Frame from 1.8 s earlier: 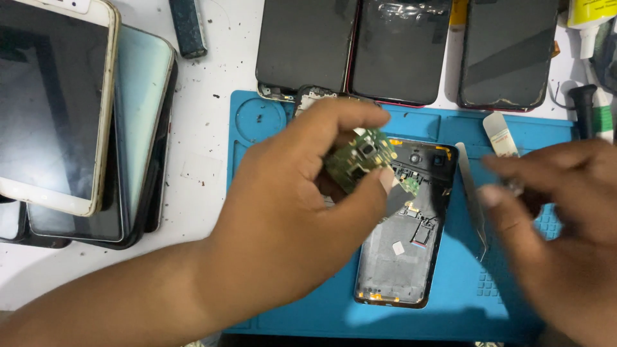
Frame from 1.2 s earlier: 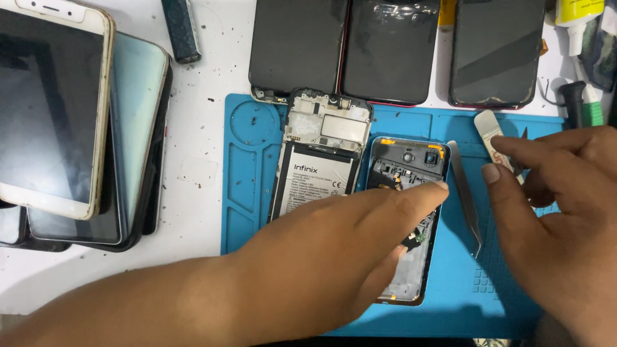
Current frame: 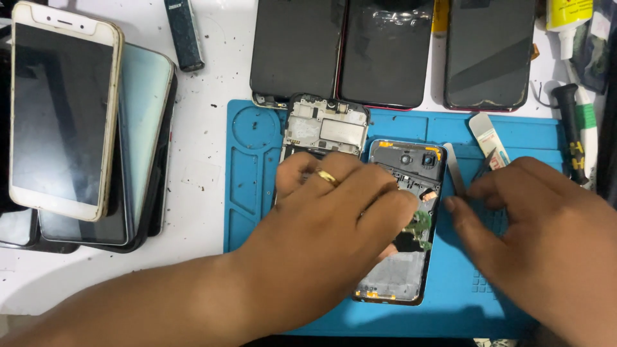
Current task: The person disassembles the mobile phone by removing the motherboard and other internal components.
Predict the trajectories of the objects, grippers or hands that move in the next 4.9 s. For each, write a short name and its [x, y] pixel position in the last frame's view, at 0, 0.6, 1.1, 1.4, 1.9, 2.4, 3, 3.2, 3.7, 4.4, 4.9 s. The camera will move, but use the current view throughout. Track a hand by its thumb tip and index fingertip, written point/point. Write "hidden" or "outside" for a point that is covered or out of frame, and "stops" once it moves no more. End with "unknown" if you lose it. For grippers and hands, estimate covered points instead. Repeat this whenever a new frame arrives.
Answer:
green motherboard: [413, 231] [427, 225] [410, 214] [405, 210] [417, 221] [453, 239] [419, 235] [415, 232] [395, 249] [398, 250] [395, 239]
curved metal tweezers: [458, 183] [508, 182] [523, 174] [513, 175] [486, 193] [520, 207] [554, 210] [550, 221] [512, 226] [517, 225] [543, 174]
left hand: [376, 248]/[393, 214] [402, 225]/[420, 186] [389, 192]/[406, 161] [382, 188]/[402, 161] [399, 203]/[413, 163] [416, 263]/[445, 202] [399, 246]/[429, 195] [397, 244]/[421, 196] [403, 280]/[441, 212] [406, 283]/[444, 211] [399, 265]/[436, 199]
right hand: [459, 203]/[478, 193] [514, 181]/[509, 189] [527, 180]/[526, 169] [485, 205]/[480, 180] [440, 218]/[425, 227] [451, 235]/[440, 234] [598, 185]/[566, 151] outside/[585, 191] [499, 227]/[536, 208] [503, 228]/[530, 202] [570, 182]/[568, 152]

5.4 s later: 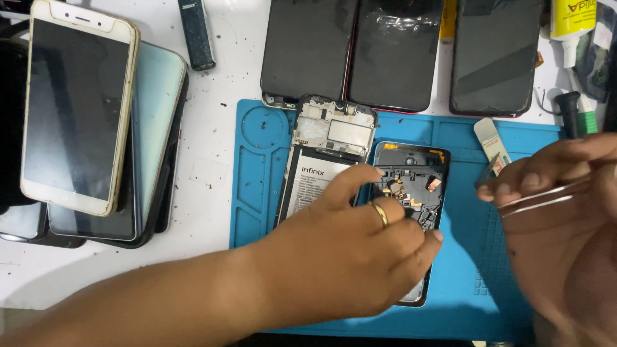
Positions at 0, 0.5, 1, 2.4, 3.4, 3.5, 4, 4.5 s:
curved metal tweezers: [550, 198] [540, 203] [546, 208] [542, 146] [474, 196] stops
phone frame with Infinix battery: [320, 179] [320, 179] [320, 179] [328, 121] [402, 154] [408, 156] [391, 153] [378, 130]
black and yellow screwdriver: [570, 119] [570, 119] [570, 119] [570, 119] [581, 144] [570, 134] [589, 201] [578, 251]
left hand: [414, 260]/[433, 239] [322, 164]/[388, 150] [364, 180]/[298, 125] [294, 56]/[364, 77] [317, 98]/[434, 91] [323, 104]/[437, 92] [307, 102]/[405, 79] [326, 97]/[409, 73]
right hand: [613, 175]/[567, 154] [600, 175]/[557, 165] [589, 180]/[557, 162] [483, 181]/[513, 130] [553, 151]/[575, 127] [564, 151]/[580, 131] [571, 246]/[584, 237] [596, 244]/[547, 235]

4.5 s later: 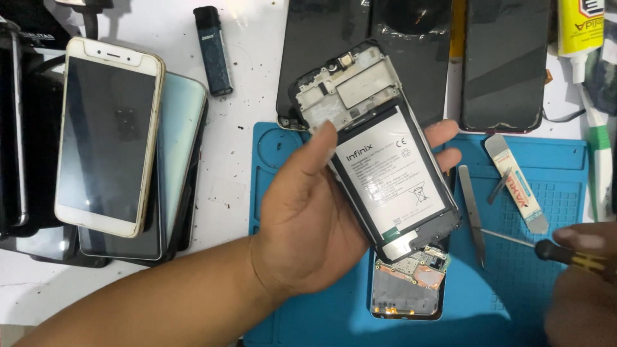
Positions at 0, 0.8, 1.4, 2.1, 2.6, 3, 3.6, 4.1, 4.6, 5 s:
curved metal tweezers: [472, 214] [472, 214] [472, 214] [472, 214] [472, 214] [472, 214] [472, 214] [472, 214] [472, 183] [492, 175]
phone frame with Infinix battery: [376, 152] [367, 119] [366, 117] [371, 116] [375, 118] [359, 114] [366, 120] [363, 109] [341, 102] [342, 99]
black and yellow screwdriver: [583, 260] [561, 251] [538, 243] [512, 240] [509, 238] [492, 226] [492, 230] [603, 175] [491, 223] [509, 198]
flat metal pry tool with red lettering: [516, 184] [516, 184] [516, 184] [516, 184] [516, 184] [516, 184] [516, 184] [516, 184] [516, 184] [516, 166]
left hand: [325, 125]/[404, 97] [288, 113]/[406, 94] [299, 110]/[405, 94] [320, 114]/[427, 127] [320, 117]/[430, 137] [308, 110]/[411, 120] [316, 114]/[422, 135] [310, 89]/[391, 83] [296, 75]/[364, 68] [292, 70]/[363, 66]
right hand: [602, 252]/[552, 244] [587, 214]/[541, 224] [547, 276]/[564, 225] [547, 275]/[540, 233] [527, 253]/[546, 234] [532, 251]/[510, 225] [552, 254]/[527, 229] [539, 181]/[544, 145] [466, 220]/[476, 210] [493, 203]/[512, 162]

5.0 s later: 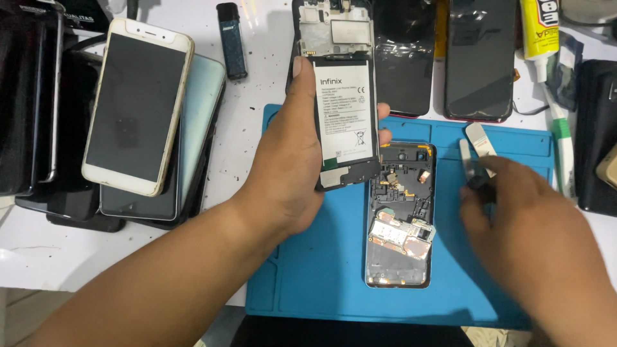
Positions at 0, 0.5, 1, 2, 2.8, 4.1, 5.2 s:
curved metal tweezers: [469, 169] [503, 166] [530, 179] stops
phone frame with Infinix battery: [340, 94] [344, 98] [338, 94] [329, 92] [388, 179] [378, 243] [376, 242]
black phone back cover: [400, 215] [400, 215] [400, 215] [413, 168] [407, 155] stops
black and yellow screwdriver: [484, 191] [519, 190] [485, 221] [462, 194] [501, 202] [527, 262] [481, 262]
flat metal pry tool with red lettering: [485, 152] [501, 161] [522, 165] stops
left hand: [300, 65]/[358, 71] [305, 68]/[363, 72] [296, 63]/[361, 72] [282, 59]/[359, 74] [286, 68]/[349, 77] [339, 260]/[352, 223] [332, 283]/[347, 224]
right hand: [473, 200]/[488, 163] [504, 190]/[537, 196] [427, 220]/[492, 166] [440, 213]/[440, 116] [466, 211]/[440, 184] [553, 277]/[496, 255] [482, 293]/[472, 230]

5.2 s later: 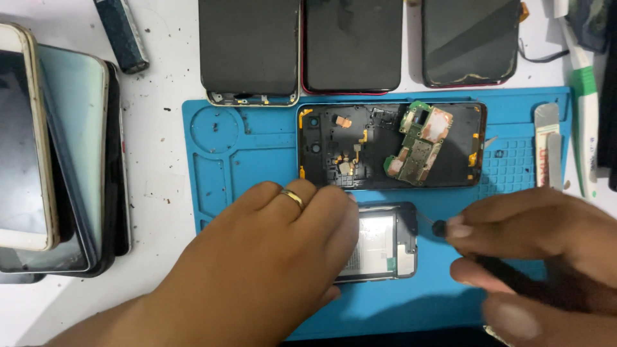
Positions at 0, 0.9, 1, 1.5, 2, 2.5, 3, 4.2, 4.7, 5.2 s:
black and yellow screwdriver: [492, 260] [472, 254] [473, 251] [492, 239] [490, 228] [497, 221] [510, 210] [532, 218] [432, 222] [415, 218]
right hand: [494, 297]/[480, 221] [493, 290]/[470, 231] [491, 294]/[482, 232] [491, 271]/[496, 227] [512, 231]/[486, 222] [523, 233]/[497, 206] [548, 199]/[515, 192] [559, 218]/[522, 195] [432, 225]/[417, 199] [420, 230]/[425, 199]

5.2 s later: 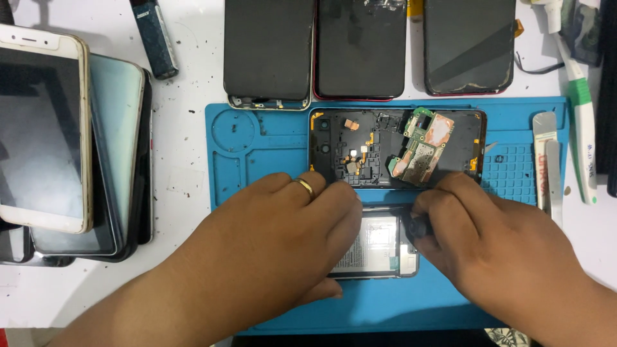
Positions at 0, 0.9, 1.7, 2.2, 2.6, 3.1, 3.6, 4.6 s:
black and yellow screwdriver: [418, 227] [420, 236] [541, 182] [567, 189] [497, 225] [488, 238] [469, 258] [450, 262]
right hand: [423, 239]/[429, 209] [431, 248]/[430, 216] [497, 169]/[503, 162] [564, 175]/[569, 190] [492, 226]/[475, 201] [492, 249]/[480, 209] [459, 188]/[428, 152] [416, 297]/[425, 251]

